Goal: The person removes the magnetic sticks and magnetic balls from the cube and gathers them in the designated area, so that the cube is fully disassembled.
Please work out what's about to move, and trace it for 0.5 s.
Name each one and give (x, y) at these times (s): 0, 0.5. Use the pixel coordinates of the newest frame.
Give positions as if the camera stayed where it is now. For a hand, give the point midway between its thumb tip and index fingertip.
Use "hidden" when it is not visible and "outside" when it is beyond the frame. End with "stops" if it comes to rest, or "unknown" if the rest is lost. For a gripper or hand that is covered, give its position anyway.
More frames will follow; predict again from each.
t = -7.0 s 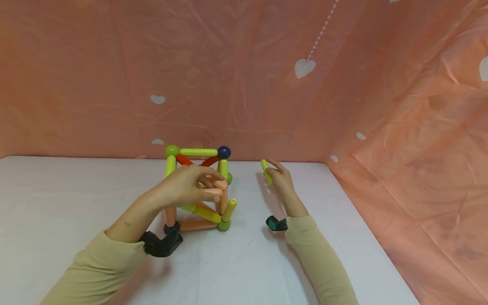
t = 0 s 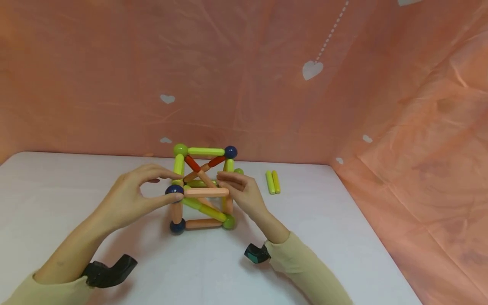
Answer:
right hand: (216, 180) (205, 177)

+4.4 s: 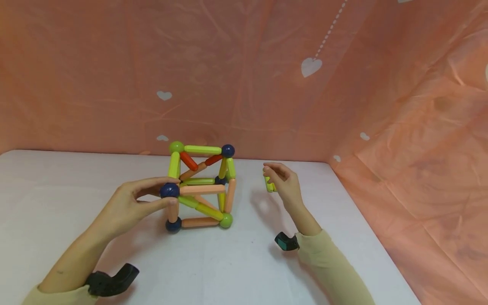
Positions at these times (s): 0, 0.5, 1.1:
right hand: (263, 166) (243, 170) (217, 182)

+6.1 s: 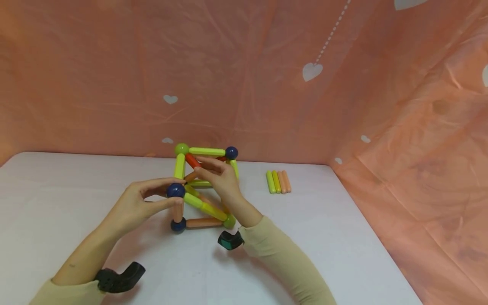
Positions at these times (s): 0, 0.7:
short red magnetic stick: (193, 162) (203, 169)
right hand: (192, 163) (204, 171)

